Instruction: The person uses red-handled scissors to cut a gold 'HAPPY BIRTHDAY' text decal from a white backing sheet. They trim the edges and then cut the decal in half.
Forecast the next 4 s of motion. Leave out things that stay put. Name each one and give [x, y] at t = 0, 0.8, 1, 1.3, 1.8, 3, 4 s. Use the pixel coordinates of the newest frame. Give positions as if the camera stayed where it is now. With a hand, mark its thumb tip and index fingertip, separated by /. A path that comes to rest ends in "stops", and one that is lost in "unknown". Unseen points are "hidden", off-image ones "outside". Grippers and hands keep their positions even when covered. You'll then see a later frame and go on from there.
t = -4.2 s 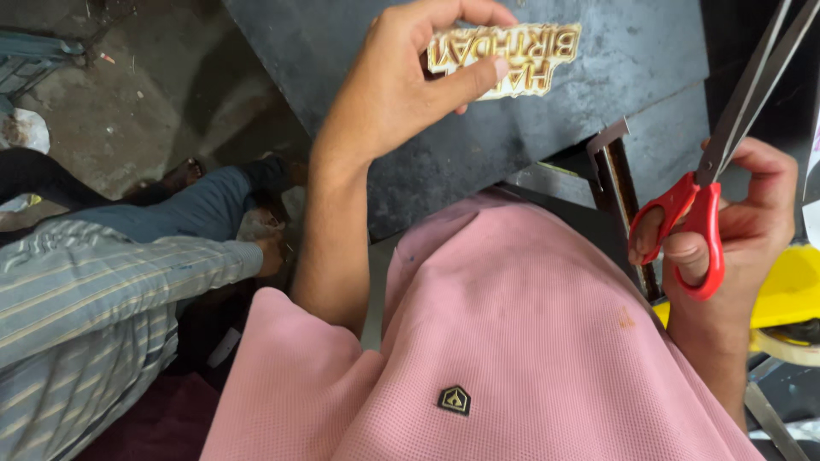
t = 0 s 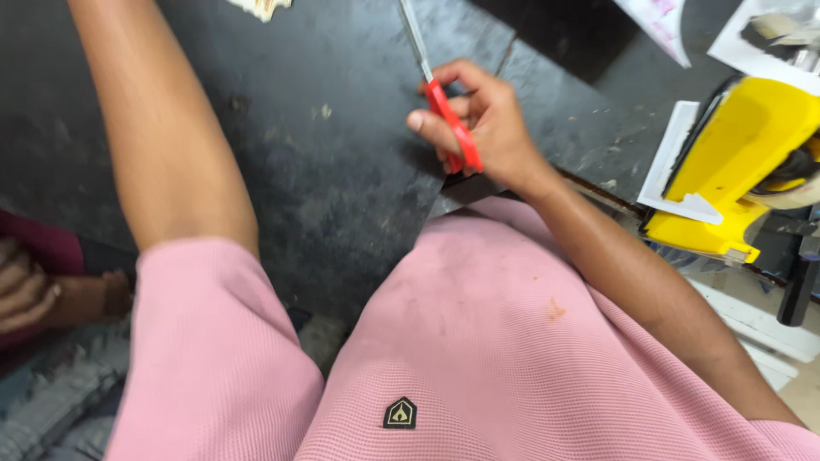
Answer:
red-handled scissors: [430, 82] [493, 102] [680, 43] [802, 101] outside outside [364, 350]
trimmed gold Happy Birthday cutout: [261, 6] outside [448, 35] [610, 71] outside outside hidden
left hand: outside outside [490, 46]/[485, 45] [712, 97]/[696, 99] [587, 6]/outside outside outside
right hand: [417, 122]/[425, 98] [476, 147]/[485, 98] [605, 116]/[660, 43] [739, 139]/[795, 76] outside outside [397, 330]/[357, 353]

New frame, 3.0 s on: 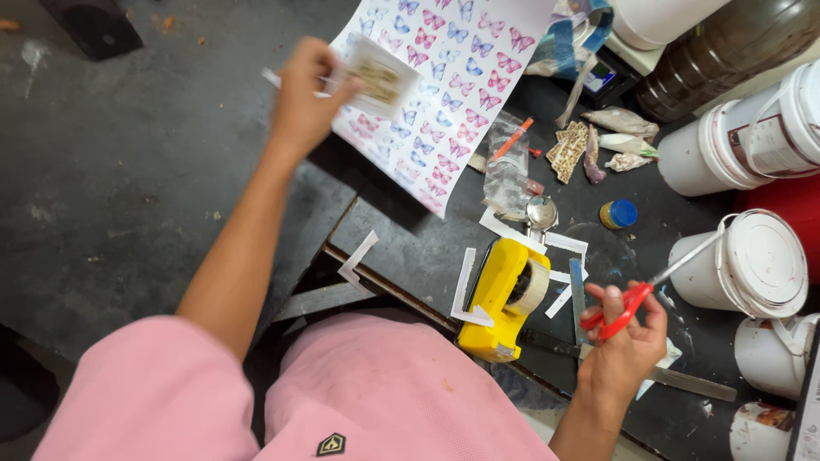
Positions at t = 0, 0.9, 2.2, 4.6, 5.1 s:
red-handled scissors: [644, 289] [172, 407] [216, 408] hidden outside
white card with gold Happy Birthday text: [377, 78] hidden hidden outside outside
left hand: [354, 84]/[333, 70] outside outside outside outside
right hand: [609, 288]/[629, 282] [215, 393]/[162, 400] [256, 388]/[187, 408] unknown

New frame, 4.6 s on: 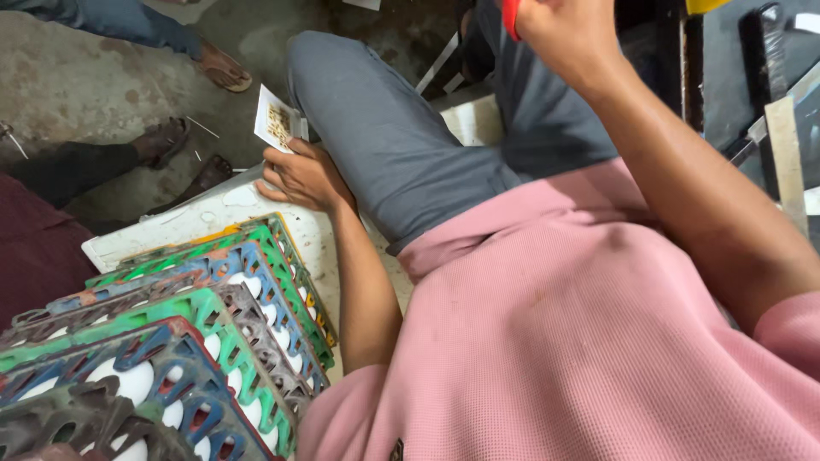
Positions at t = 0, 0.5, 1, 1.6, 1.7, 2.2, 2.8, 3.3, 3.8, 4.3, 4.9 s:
red-handled scissors: hidden [485, 79] [619, 75] [561, 119] [553, 117] [549, 99] [540, 105] [617, 109] [578, 134] [567, 138] [553, 139]
white card with gold Happy Birthday text: [278, 123] [274, 141] [442, 58] [458, 87] [436, 100] [438, 91] [440, 86] [479, 69] [472, 99] [496, 106] [488, 110]
left hand: [292, 142]/[282, 154] [285, 161]/[278, 169] [442, 102]/[414, 94] [462, 127]/[391, 102] [441, 135]/[369, 114] [434, 121]/[378, 101] [423, 116]/[378, 94] [457, 102]/[410, 73] [443, 130]/[401, 105] [467, 129]/[423, 101] [506, 133]/[407, 99]

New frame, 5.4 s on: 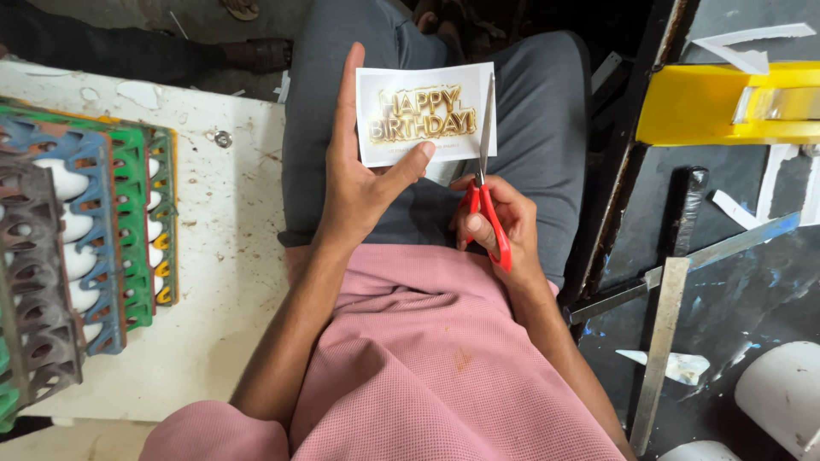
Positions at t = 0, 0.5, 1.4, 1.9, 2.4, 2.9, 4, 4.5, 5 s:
white card with gold Happy Birthday text: [425, 114] [422, 109] [423, 99] [435, 99] [436, 102] [430, 105] hidden [439, 108] [452, 117]
left hand: [428, 147]/[350, 54] [422, 144]/[332, 51] [421, 126]/[382, 78] [433, 129]/[399, 76] [436, 131]/[401, 79] [432, 133]/[399, 84] unknown
right hand: [466, 218]/[457, 186] [463, 221]/[456, 189] [458, 216]/[452, 185] [474, 219]/[457, 189] [472, 221]/[458, 188] [469, 224]/[457, 191] [478, 228]/[457, 190] [482, 230]/[458, 191] [495, 226]/[464, 189]

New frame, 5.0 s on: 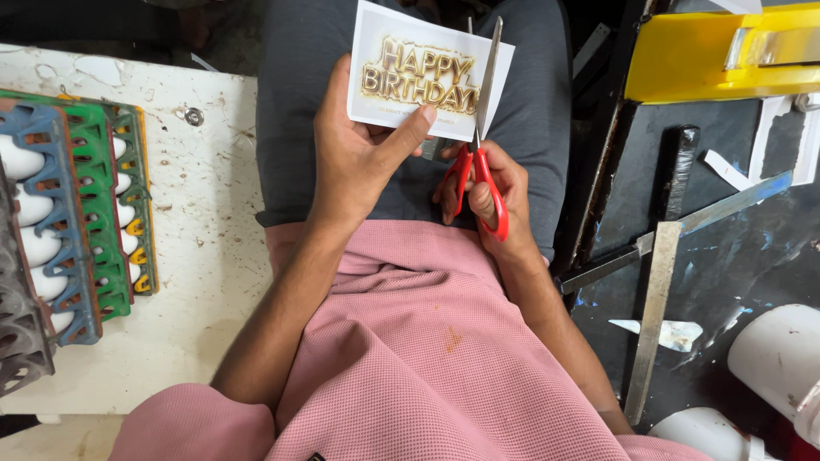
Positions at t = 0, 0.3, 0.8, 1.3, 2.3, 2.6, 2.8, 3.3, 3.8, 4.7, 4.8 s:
red-handled scissors: [475, 142] [477, 140] [484, 142] [485, 142] [484, 139] [482, 138] [481, 137] [473, 141] [477, 141] [458, 153] [455, 159]
white card with gold Happy Birthday text: [428, 73] [431, 75] [439, 80] [442, 76] [443, 75] [442, 75] [442, 74] [426, 68] [428, 74] [403, 82] [398, 88]
left hand: [428, 106]/[400, 66] [431, 107]/[402, 72] [444, 111]/[413, 79] [447, 108]/[416, 76] [443, 106]/[420, 80] [443, 106]/[419, 80] [442, 104]/[416, 79] [419, 96]/[370, 53] [431, 101]/[361, 42] [398, 110]/[352, 60] [392, 117]/[352, 66]
right hand: [478, 188]/[446, 155] [481, 190]/[448, 153] [489, 187]/[454, 151] [490, 184]/[457, 151] [483, 180]/[457, 147] [480, 180]/[456, 146] [476, 180]/[455, 145] [470, 186]/[450, 151] [475, 184]/[450, 152] [458, 208]/[438, 165] [455, 212]/[436, 168]

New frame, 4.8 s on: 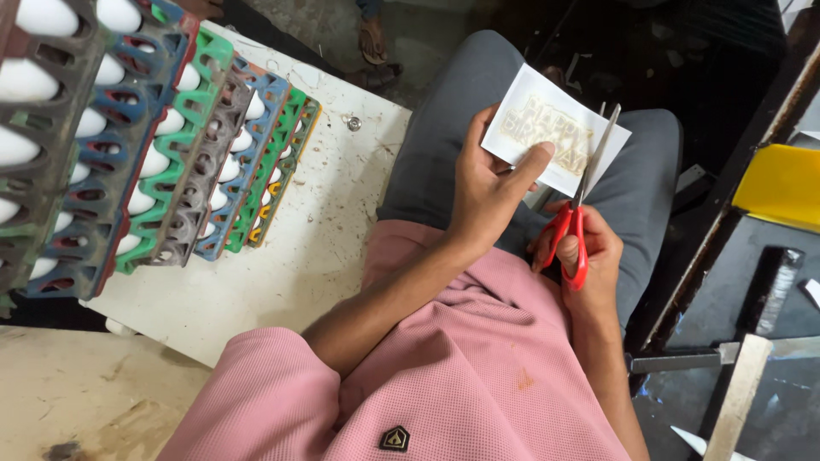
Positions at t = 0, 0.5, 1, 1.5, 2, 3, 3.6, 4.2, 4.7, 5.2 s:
red-handled scissors: [575, 202] [569, 208] [556, 214] [572, 198] [567, 195] stops
white card with gold Happy Birthday text: [553, 132] [540, 148] [521, 166] [550, 144] [534, 141] [544, 131] [546, 130] [544, 128] [551, 111] [567, 110]
left hand: [544, 150]/[520, 110] [535, 162]/[532, 146] [520, 177]/[522, 164] [551, 163]/[553, 153] [548, 151]/[551, 140] [556, 149]/[559, 133] [557, 148]/[560, 132] [557, 147]/[558, 132] [560, 128]/[532, 92] [566, 152]/[545, 59]
right hand: [567, 241]/[549, 210] [545, 236]/[543, 214] [535, 243]/[529, 222] [553, 221]/[543, 205] [561, 226]/[542, 207] [576, 226]/[580, 170] [578, 228]/[575, 172] [568, 228]/[575, 175] [566, 230]/[575, 177] [569, 236]/[572, 179]

